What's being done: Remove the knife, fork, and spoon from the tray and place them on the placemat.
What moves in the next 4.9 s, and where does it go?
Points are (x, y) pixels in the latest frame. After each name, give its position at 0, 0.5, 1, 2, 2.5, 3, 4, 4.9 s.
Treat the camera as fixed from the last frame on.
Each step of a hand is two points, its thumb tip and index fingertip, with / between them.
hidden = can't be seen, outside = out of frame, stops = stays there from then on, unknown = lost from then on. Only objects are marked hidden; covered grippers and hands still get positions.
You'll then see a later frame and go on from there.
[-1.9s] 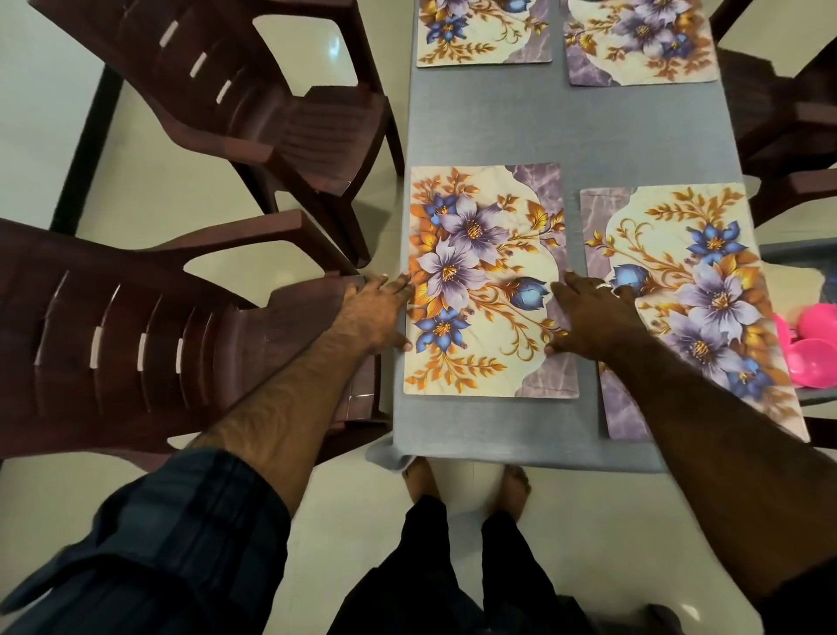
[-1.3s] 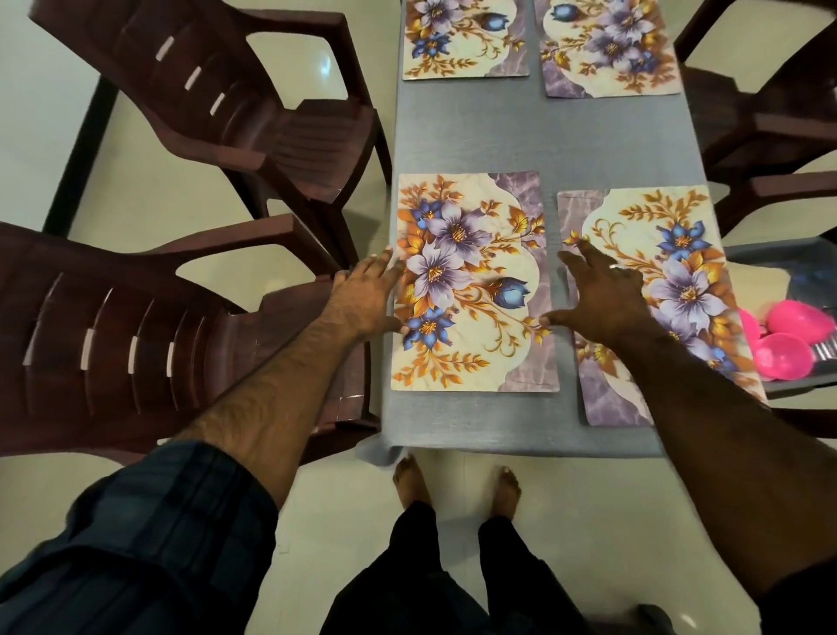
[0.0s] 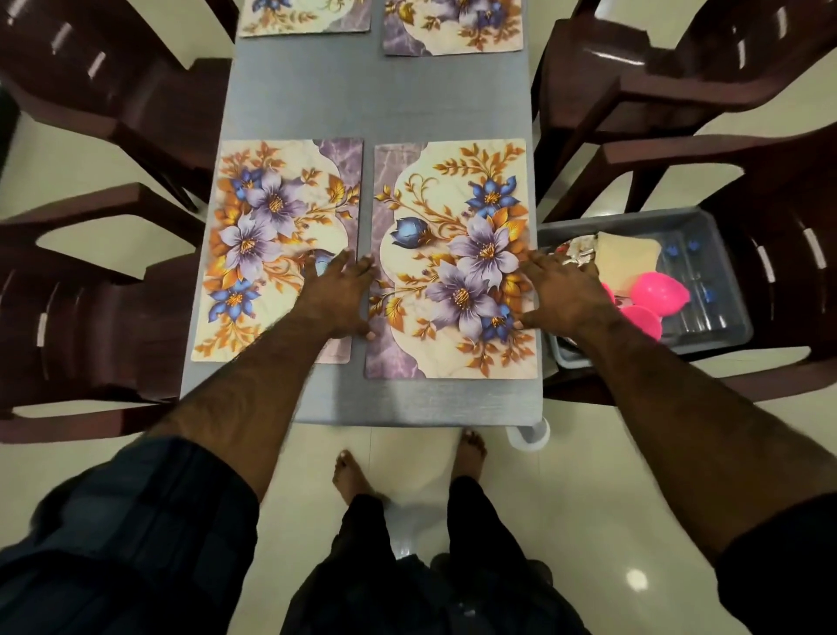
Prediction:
floral placemat: (451, 257) (452, 268) (451, 281) (438, 282) stops
pink bowl: (603, 296) (603, 296) (603, 296) (603, 296) (603, 296) (602, 295) (600, 296) (665, 303)
pink bowl: (640, 322) (640, 322) (640, 322) (640, 322) (640, 322) (637, 327) (641, 312) (656, 310)
pink bowl: (659, 293) (659, 293) (659, 293) (659, 293) (659, 293) (659, 293) (659, 293) (657, 311)
left hand: (378, 336)/(374, 263) (376, 347)/(373, 274) (375, 363)/(372, 289) (502, 356)/(497, 330) (642, 331)/(622, 314) (612, 309)/(583, 300) (590, 299)/(579, 292) (653, 300)/(640, 298)
right hand: (509, 327)/(518, 255) (507, 344)/(519, 271) (510, 359)/(519, 286) (621, 386)/(642, 343) (706, 356)/(706, 331) (671, 324)/(682, 330) (678, 308)/(684, 319) (688, 315)/(691, 298)

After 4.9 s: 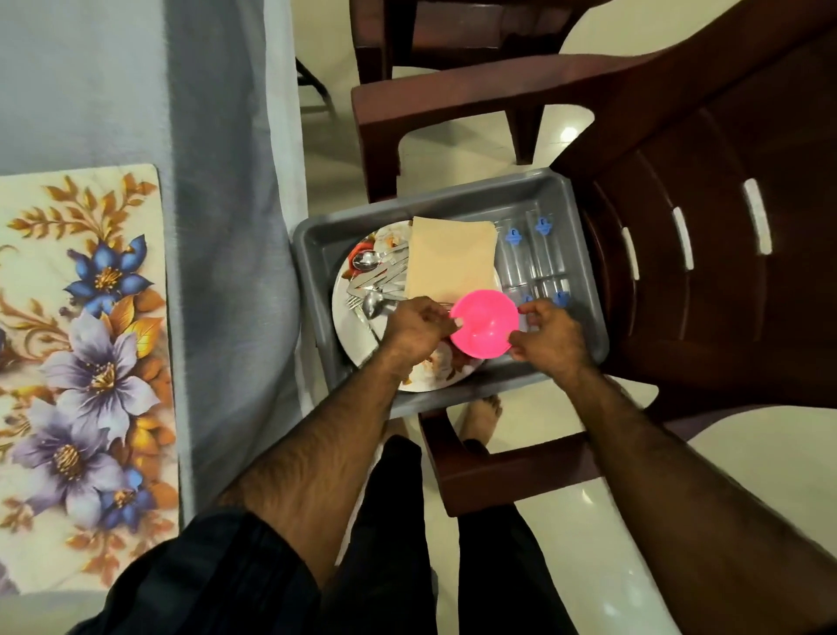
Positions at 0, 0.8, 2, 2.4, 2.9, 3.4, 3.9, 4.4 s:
pink bowl: (484, 323) (566, 283) stops
pink bowl: (484, 327) (562, 288) hidden hidden hidden hidden hidden hidden
pink bowl: (485, 329) (564, 289) hidden hidden hidden hidden hidden hidden
beige folded napkins: (451, 259) (451, 259) (468, 233) (533, 216) stops
left hand: (461, 325)/(447, 321) (546, 277)/(531, 271) (431, 217)/(425, 218) (488, 218)/(479, 218) (366, 279)/(376, 269) (362, 291)/(365, 278) (368, 298)/(370, 282) (405, 315)/(413, 311)
right hand: (509, 343)/(519, 314) (590, 301)/(603, 294) (490, 215)/(485, 205) (573, 219)/(579, 204) (443, 278)/(444, 264) (418, 309)/(430, 295) (447, 324)/(450, 315) (448, 306)/(446, 290)

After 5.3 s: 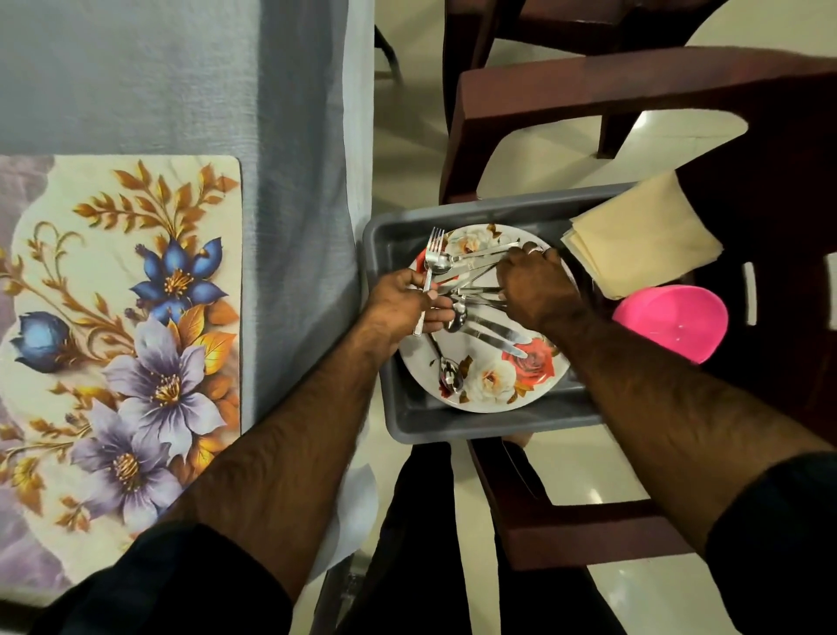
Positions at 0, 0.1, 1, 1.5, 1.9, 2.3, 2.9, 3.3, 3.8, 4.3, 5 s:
steel table knife: (494, 340) (494, 340) (483, 340) (449, 377) (194, 357) (44, 439) (121, 495) (98, 542) (149, 536) (178, 515) (191, 536)
steel fork: hidden hidden (544, 379) (480, 381) (268, 366) outside outside outside (65, 568) (128, 575) outside
steel fork: (428, 278) (426, 280) (418, 348) (338, 370) outside outside outside outside outside outside outside
left hand: (433, 292)/(436, 289) (433, 295)/(436, 290) (426, 346)/(435, 339) (388, 387)/(394, 380) (48, 461)/(30, 474) outside outside outside outside outside/(2, 575) outside
right hand: (504, 299)/(507, 265) (511, 304)/(509, 270) (531, 356)/(542, 372) (494, 428)/(485, 413) (304, 448)/(263, 423) outside outside outside outside/(137, 621) (157, 611)/(150, 618) outside

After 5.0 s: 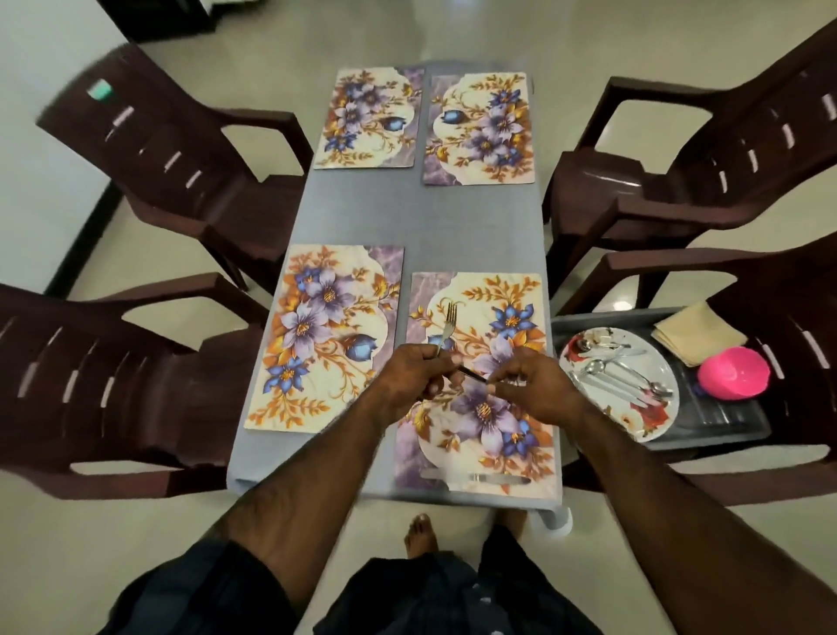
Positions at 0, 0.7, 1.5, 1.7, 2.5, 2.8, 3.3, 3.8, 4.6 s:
steel fork: (476, 376) (500, 316) (481, 293) (478, 296) (468, 297) stops
steel fork: (446, 330) (438, 283) (440, 265) (435, 268) (678, 329) (657, 385) (628, 393) hidden hidden
steel spoon: (601, 411) (601, 411) (601, 411) (601, 411) (601, 411) (601, 411) (602, 410) (624, 297) (472, 280)
left hand: (452, 357)/(453, 371) (456, 314)/(454, 314) (452, 292)/(445, 289) (447, 292)/(437, 292) (680, 343)/(674, 341) (610, 379)/(615, 381) (594, 399)/(597, 401) (627, 304)/(630, 292) (446, 278)/(442, 278)
right hand: (493, 387)/(494, 380) (511, 303)/(493, 306) (515, 289)/(509, 289) (508, 291)/(505, 290) (688, 358)/(680, 360) (666, 408)/(665, 407) (638, 415)/(642, 417) (628, 315)/(612, 320) (498, 279)/(492, 272)

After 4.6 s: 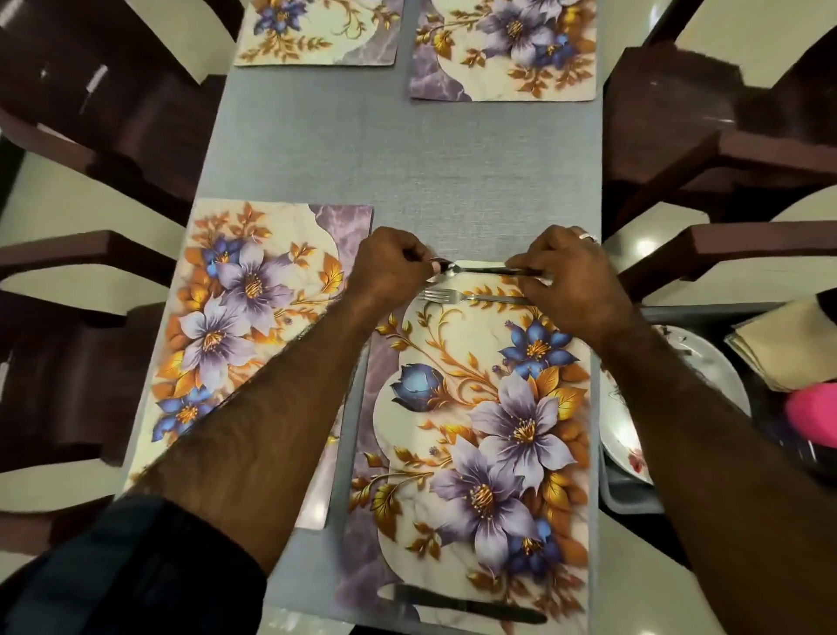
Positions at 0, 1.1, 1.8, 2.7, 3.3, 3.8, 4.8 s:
steel fork: hidden (685, 428) (685, 428) (677, 417) (756, 413) (698, 392) (593, 384)
steel table knife: (683, 366) (683, 366) (683, 366) (683, 366) (659, 398) (628, 366) (464, 411)
steel spoon: (708, 404) (708, 404) (708, 404) (708, 404) (700, 399) (695, 374) (433, 441)
left hand: (436, 266)/(428, 268) (635, 263)/(616, 263) (654, 422)/(659, 401) (658, 429)/(653, 410) (654, 410)/(663, 386) (639, 367)/(651, 369) (494, 451)/(483, 466)
right hand: (520, 275)/(512, 261) (740, 325)/(745, 316) (718, 457)/(717, 446) (682, 444)/(683, 444) (748, 421)/(741, 425) (718, 403)/(719, 399) (546, 398)/(558, 412)

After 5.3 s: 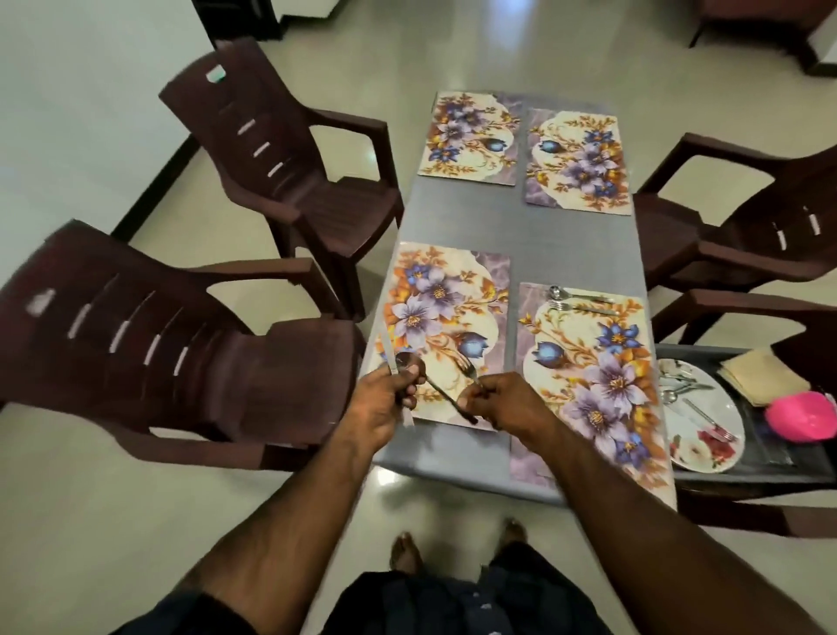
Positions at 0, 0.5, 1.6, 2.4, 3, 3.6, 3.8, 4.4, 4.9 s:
steel fork: (464, 369) (445, 312) (474, 262) (495, 266) (491, 248) (503, 247) (476, 277) (478, 368) (467, 398)
steel table knife: (395, 369) (427, 356) (455, 281) (457, 273) (454, 256) stops
steel spoon: (437, 388) (402, 404) (390, 301) (409, 260) (412, 247) (410, 252) (434, 299) (441, 382) (438, 412)
left hand: (418, 375)/(419, 369) (431, 390)/(426, 392) (421, 301)/(415, 299) (429, 265)/(428, 262) (420, 248)/(419, 248) (419, 247)/(422, 251) (429, 304)/(441, 297) (414, 381)/(418, 378) (410, 408)/(409, 403)
right hand: (461, 407)/(465, 408) (435, 337)/(439, 338) (451, 280)/(449, 285) (488, 287)/(488, 283) (489, 256)/(494, 261) (500, 257)/(503, 271) (470, 288)/(474, 303) (476, 380)/(490, 398) (469, 410)/(476, 422)

